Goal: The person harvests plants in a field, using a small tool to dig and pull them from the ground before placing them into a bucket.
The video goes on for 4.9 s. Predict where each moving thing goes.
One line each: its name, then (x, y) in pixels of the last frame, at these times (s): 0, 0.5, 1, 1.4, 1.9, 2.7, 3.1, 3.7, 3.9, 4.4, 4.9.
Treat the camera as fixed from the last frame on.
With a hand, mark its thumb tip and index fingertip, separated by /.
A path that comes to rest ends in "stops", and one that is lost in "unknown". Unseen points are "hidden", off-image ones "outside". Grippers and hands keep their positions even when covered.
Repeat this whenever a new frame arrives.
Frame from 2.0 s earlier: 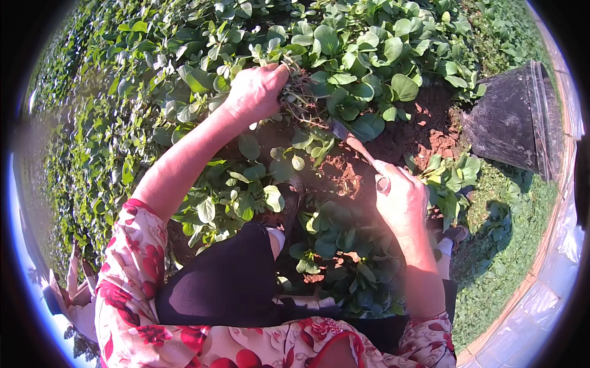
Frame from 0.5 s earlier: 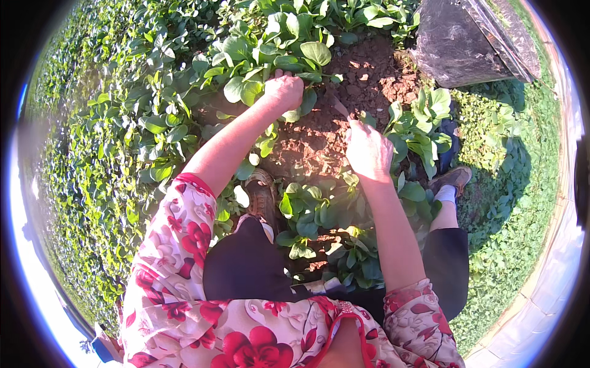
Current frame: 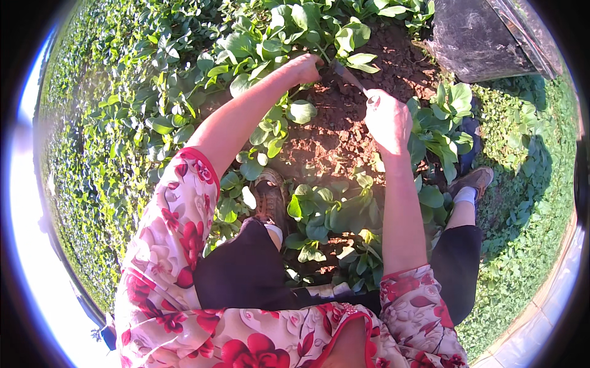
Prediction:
small metal weeding knife: (355, 82) (365, 114) (345, 103) (331, 76) (314, 46) (304, 81) (303, 69) (311, 60) (296, 50) (310, 68) (296, 47)
left hand: (322, 74)/(324, 69) (330, 73)/(327, 67) (307, 73)/(303, 61) (277, 77)/(277, 74) (282, 59)/(281, 59) (298, 48)/(291, 42) (271, 30)/(271, 32) (299, 20)/(284, 19) (294, 25)/(287, 18) (275, 24)/(274, 24) (259, 19)/(264, 24)
right hand: (374, 98)/(369, 93) (367, 115)/(371, 110) (349, 104)/(345, 100) (316, 74)/(312, 72) (334, 59)/(331, 56) (300, 86)/(304, 74) (300, 71)/(304, 61) (303, 58)/(306, 56) (294, 49)/(296, 48) (303, 68)/(304, 63) (292, 47)/(293, 45)

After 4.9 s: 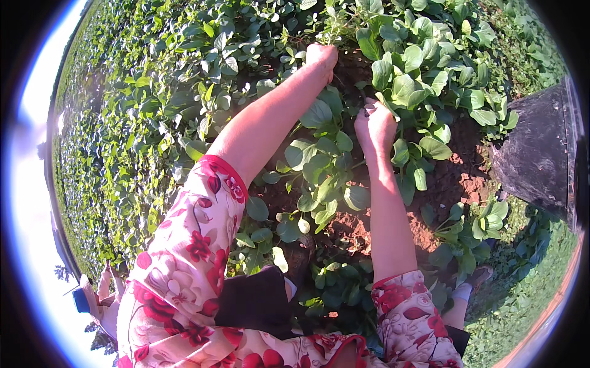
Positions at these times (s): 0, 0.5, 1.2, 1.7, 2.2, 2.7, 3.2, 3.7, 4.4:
small metal weeding knife: (369, 109) (360, 105) (376, 132) (382, 136) (368, 100) (364, 109) (353, 90) (360, 101) (340, 93)
bushy small-leaved weed: (334, 25) (334, 20) (317, 12) outside (244, 9) (306, 42) (283, 30) (270, 64) (267, 55)
left hand: (329, 47)/(333, 55) (345, 52)/(335, 43) (313, 29)/(312, 29) (274, 2)/outside (264, 21)/(261, 19) (306, 81)/(312, 62) (299, 52)/(297, 47) (279, 80)/(284, 65) (300, 75)/(295, 65)
right hand: (365, 108)/(366, 103) (356, 105)/(357, 105) (374, 131)/(374, 120) (377, 139)/(381, 124) (368, 105)/(374, 105) (361, 113)/(365, 112) (357, 93)/(356, 91) (362, 105)/(365, 106) (345, 93)/(347, 96)

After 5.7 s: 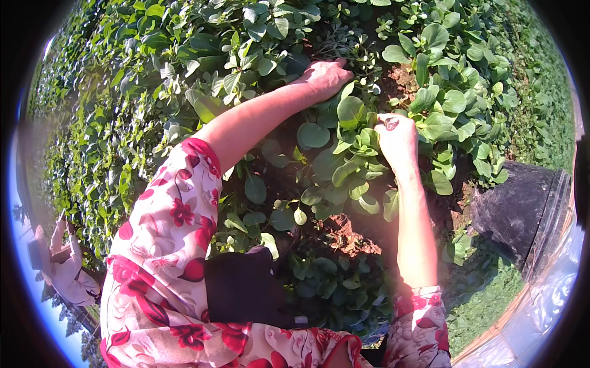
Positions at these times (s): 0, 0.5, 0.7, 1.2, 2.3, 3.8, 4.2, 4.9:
small metal weeding knife: (386, 122) (396, 121) (387, 112) (383, 112) (398, 143) (335, 186) (352, 139) (345, 158)
bushy small-leaved weed: (345, 46) (348, 47) (349, 46) (351, 50) outside hidden hidden hidden
left hand: (349, 85)/(354, 81) (327, 61)/(333, 44) (336, 64)/(321, 37) (333, 58)/(333, 42) (334, 10)/(336, 5) (338, 78)/(335, 72) (315, 109)/(314, 85) (324, 108)/(307, 89)
right hand: (386, 127)/(388, 118) (397, 124)/(392, 120) (385, 114)/(381, 109) (378, 115)/(376, 108) (409, 173)/(411, 161) (351, 202)/(348, 194) (362, 156)/(364, 151) (341, 160)/(342, 153)

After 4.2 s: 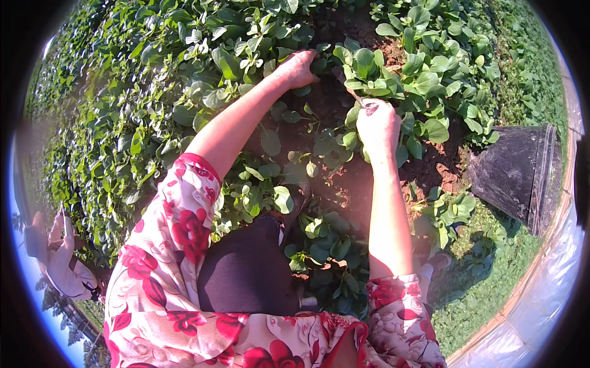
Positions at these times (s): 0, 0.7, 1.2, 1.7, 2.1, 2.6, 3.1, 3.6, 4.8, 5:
small metal weeding knife: (354, 94) (349, 115) (344, 112) (336, 99) (349, 117) (324, 93) (328, 123) (335, 134) (339, 132) (376, 132)
small leafy weed with muddy root: hidden hidden hidden (295, 35) (290, 20) (301, 116) hidden hidden hidden hidden
left hand: (317, 80)/(316, 60) (326, 79)/(309, 65) (309, 61)/(303, 56) (311, 61)/(302, 57) (297, 26)/(300, 28) (296, 117)/(300, 120) (279, 76)/(277, 78) (291, 85)/(290, 86) (293, 97)/(294, 93) (316, 89)/(310, 86)
right hand: (365, 107)/(365, 104) (345, 115)/(346, 111) (341, 112)/(340, 108) (337, 101)/(335, 101) (345, 119)/(347, 111) (327, 111)/(327, 101) (329, 126)/(327, 124) (346, 154)/(348, 146) (343, 137)/(341, 132) (380, 141)/(378, 135)

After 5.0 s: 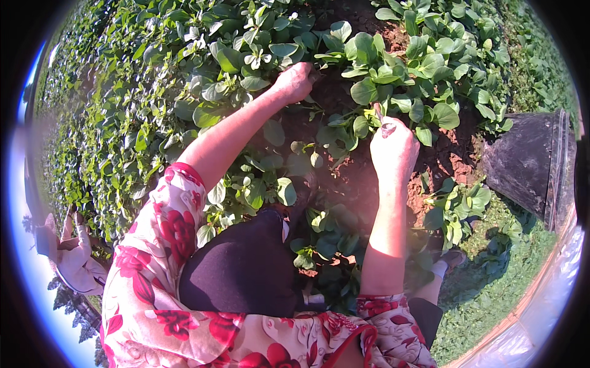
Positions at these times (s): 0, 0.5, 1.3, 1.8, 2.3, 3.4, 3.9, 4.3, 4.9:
small metal weeding knife: (381, 118) (392, 100) (396, 95) (369, 128) (417, 242) (481, 277) hidden (514, 109) (336, 7)
left hand: (318, 78)/(313, 75) (340, 77)/(337, 82) (347, 76)/(352, 68) (329, 80)/(327, 70) (312, 60)/(313, 60) (102, 72)/(114, 59) (147, 184)/(150, 180) (145, 229)/(146, 223) (153, 273)/(152, 268)
right hand: (385, 127)/(383, 122) (397, 121)/(402, 114) (404, 116)/(406, 108) (382, 157)/(387, 143) (431, 272)/(432, 260) (477, 301)/(487, 289) unknown

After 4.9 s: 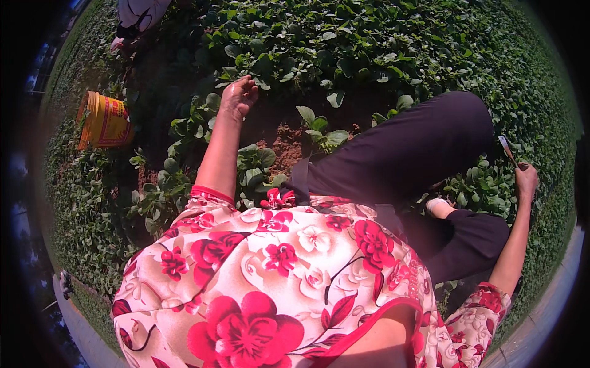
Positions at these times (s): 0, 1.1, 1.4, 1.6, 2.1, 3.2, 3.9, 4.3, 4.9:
small metal weeding knife: (512, 155) (509, 167) (506, 171) (505, 174) (504, 176) (471, 120) (387, 147) (377, 130) (381, 142)
left hand: (247, 79)/(248, 76) (272, 107)/(272, 103) (274, 107)/(274, 105) (276, 109)/(276, 105) (271, 105)/(272, 103) (312, 5)/(314, 3) (381, 122)/(385, 120) (371, 103)/(370, 102) (377, 106)/(373, 108)
right hand: (519, 168)/(521, 163) (519, 181)/(521, 174) (518, 185)/(520, 178) (517, 188)/(519, 181) (514, 191)/(516, 184) (487, 136)/(486, 128) (387, 149)/(389, 146) (376, 136)/(379, 132) (379, 144)/(382, 141)

